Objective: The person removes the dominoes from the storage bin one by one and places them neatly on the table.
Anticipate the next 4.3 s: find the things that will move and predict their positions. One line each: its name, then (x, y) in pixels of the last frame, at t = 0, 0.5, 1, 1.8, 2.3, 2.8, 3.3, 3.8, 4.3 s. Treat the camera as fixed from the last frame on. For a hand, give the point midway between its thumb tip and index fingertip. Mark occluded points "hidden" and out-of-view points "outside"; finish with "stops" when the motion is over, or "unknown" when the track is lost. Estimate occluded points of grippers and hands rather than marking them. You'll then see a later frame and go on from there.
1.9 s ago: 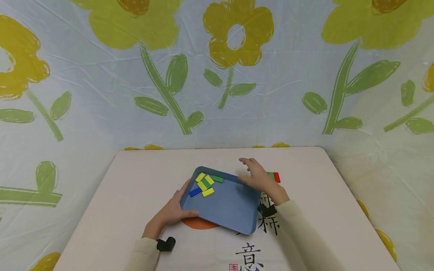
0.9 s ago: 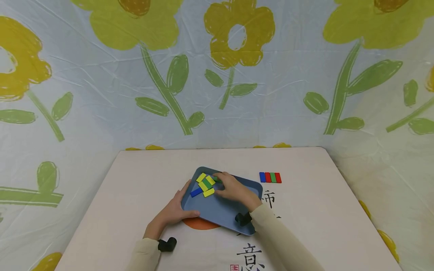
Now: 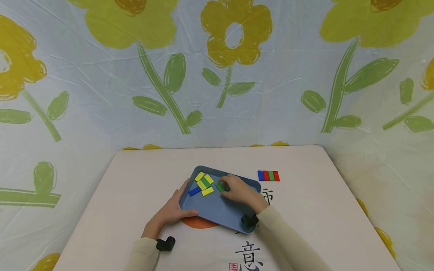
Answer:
green domino: (220, 187) (220, 187) (222, 186) (230, 178) (240, 174) (249, 175) (261, 172) (271, 175) (279, 178)
right hand: (219, 190) (219, 189) (221, 188) (229, 180) (238, 177) (248, 177) (261, 174) (271, 176) (279, 179)

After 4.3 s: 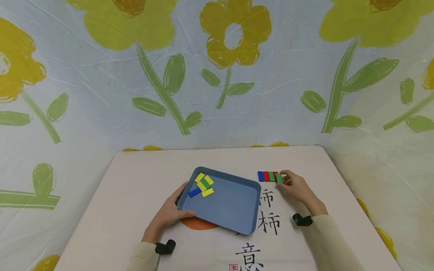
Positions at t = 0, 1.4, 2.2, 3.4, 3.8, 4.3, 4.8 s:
right hand: (279, 179) (283, 178) (283, 178) (233, 176) (218, 183) (212, 192) (207, 194)

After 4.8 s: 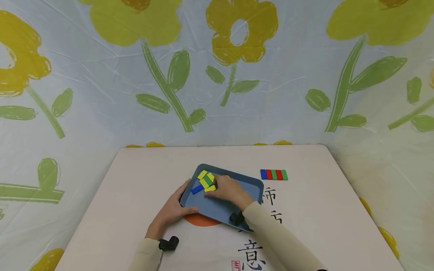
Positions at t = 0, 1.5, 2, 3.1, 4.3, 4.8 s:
yellow domino: (210, 188) (218, 187) (218, 188) (247, 171) (284, 174) (290, 175)
right hand: (210, 191) (216, 188) (217, 189) (246, 173) (283, 176) (290, 178)

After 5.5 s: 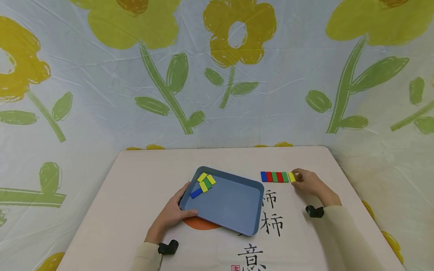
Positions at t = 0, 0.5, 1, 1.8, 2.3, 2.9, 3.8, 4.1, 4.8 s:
yellow domino: (211, 179) (211, 179) (211, 179) (211, 179) (211, 179) (210, 180) (215, 188) stops
right hand: (294, 180) (292, 179) (293, 178) (260, 170) (223, 182) (211, 186) (215, 189) stops

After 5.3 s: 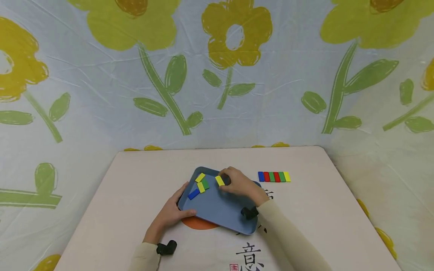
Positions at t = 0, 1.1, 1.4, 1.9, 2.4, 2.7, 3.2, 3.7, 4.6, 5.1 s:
yellow domino: (220, 181) (263, 169) (278, 172) (292, 176) stops
right hand: (220, 183) (264, 170) (279, 173) (293, 178) (297, 180) (295, 180) (294, 179) (295, 179) (280, 171) (247, 176)

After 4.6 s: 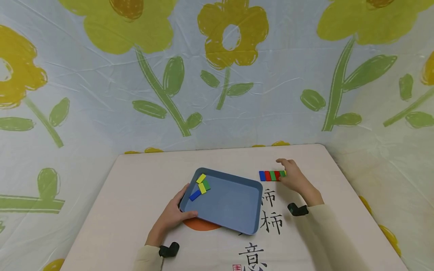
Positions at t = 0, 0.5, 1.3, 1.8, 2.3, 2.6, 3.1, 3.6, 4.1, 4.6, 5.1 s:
green domino: (206, 184) (206, 184) (206, 184) (206, 185) (207, 186) (214, 184) (229, 179) (251, 180) (275, 179) (292, 178) (301, 176)
right hand: (280, 170) (247, 176) (210, 186) (205, 186) (206, 188) (213, 186) (229, 180) (252, 180) (276, 180) (293, 180) (303, 179)

